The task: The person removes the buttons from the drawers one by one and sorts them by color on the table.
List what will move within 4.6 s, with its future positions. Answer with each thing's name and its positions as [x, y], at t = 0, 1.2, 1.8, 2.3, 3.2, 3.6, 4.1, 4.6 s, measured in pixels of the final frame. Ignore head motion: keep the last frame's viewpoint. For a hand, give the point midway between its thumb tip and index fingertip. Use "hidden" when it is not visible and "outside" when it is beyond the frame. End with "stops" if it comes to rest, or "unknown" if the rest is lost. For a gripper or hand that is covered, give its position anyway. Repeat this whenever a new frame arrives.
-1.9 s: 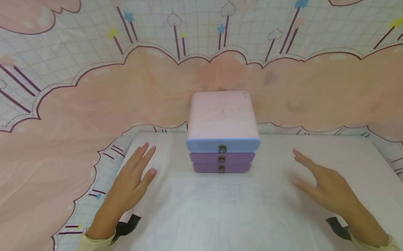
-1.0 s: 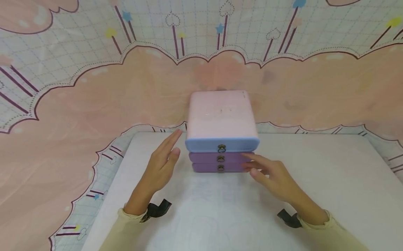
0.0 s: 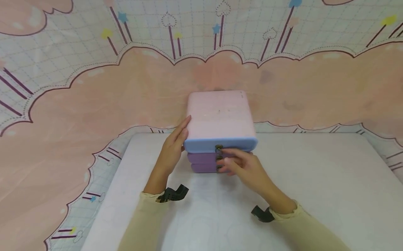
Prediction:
light blue drawer: [220, 145] [220, 148] [220, 153] [220, 157] [220, 164] [220, 168] stops
right hand: [218, 157] [213, 161] [213, 167] [214, 172] [214, 181] [214, 186] [214, 189] [226, 191]

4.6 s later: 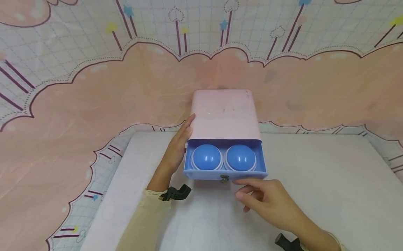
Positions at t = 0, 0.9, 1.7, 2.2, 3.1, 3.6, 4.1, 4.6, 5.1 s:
blue dome button with white base: [241, 158] [241, 158] [240, 158] [240, 157] [244, 157] [253, 151] [269, 146] [281, 144] [283, 145]
right hand: [230, 191] [245, 153] [234, 158] [233, 159] [238, 156] [247, 150] [264, 146] [275, 142] [277, 144]

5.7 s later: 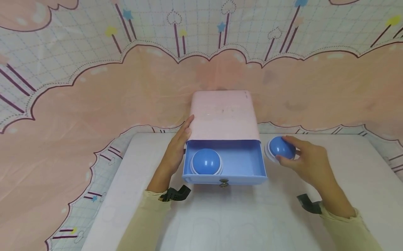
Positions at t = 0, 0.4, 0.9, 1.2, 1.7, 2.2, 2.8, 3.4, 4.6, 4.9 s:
blue dome button with white base: [281, 149] [277, 154] [276, 159] [275, 160] [274, 163] [273, 165] stops
right hand: [276, 148] [271, 153] [269, 158] [268, 159] [267, 163] [265, 164] [266, 163] [271, 149] [198, 154] [195, 159]

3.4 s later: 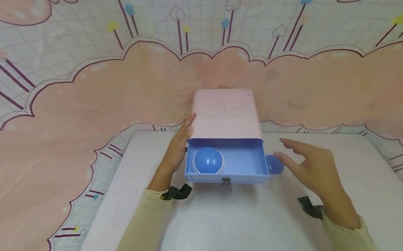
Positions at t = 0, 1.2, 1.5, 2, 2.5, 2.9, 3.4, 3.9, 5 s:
blue dome button with white base: [208, 160] [208, 160] [207, 159] [208, 159] [209, 159] [212, 156] [215, 155] [222, 151] [261, 143]
right hand: [273, 148] [200, 153] [197, 158] [198, 158] [201, 158] [205, 154] [208, 153] [213, 148] [254, 137]

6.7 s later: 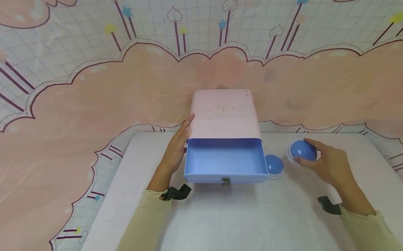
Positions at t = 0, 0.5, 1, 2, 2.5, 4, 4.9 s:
light blue drawer: [226, 170] [226, 170] [226, 170] [226, 170] [226, 170] [225, 171] [225, 153]
blue dome button with white base: [302, 153] [301, 160] [301, 163] [298, 166] stops
right hand: [296, 150] [294, 156] [294, 160] [291, 163] [290, 163] [257, 175] [254, 153]

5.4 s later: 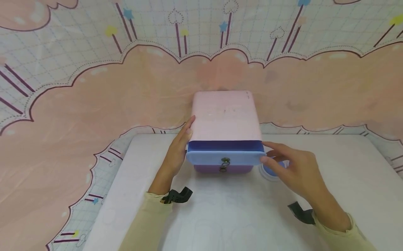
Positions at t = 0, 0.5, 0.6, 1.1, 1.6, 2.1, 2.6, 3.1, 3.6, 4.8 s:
light blue drawer: [225, 155] [225, 155] [225, 155] [225, 155] [225, 155] [226, 152] [225, 146] stops
purple drawer: hidden hidden hidden hidden hidden hidden [217, 158] [217, 158] [223, 159] [224, 166]
right hand: [259, 152] [237, 169] [230, 171] [220, 172] [219, 172] [218, 166] [217, 157] [220, 160] [221, 166] [221, 180]

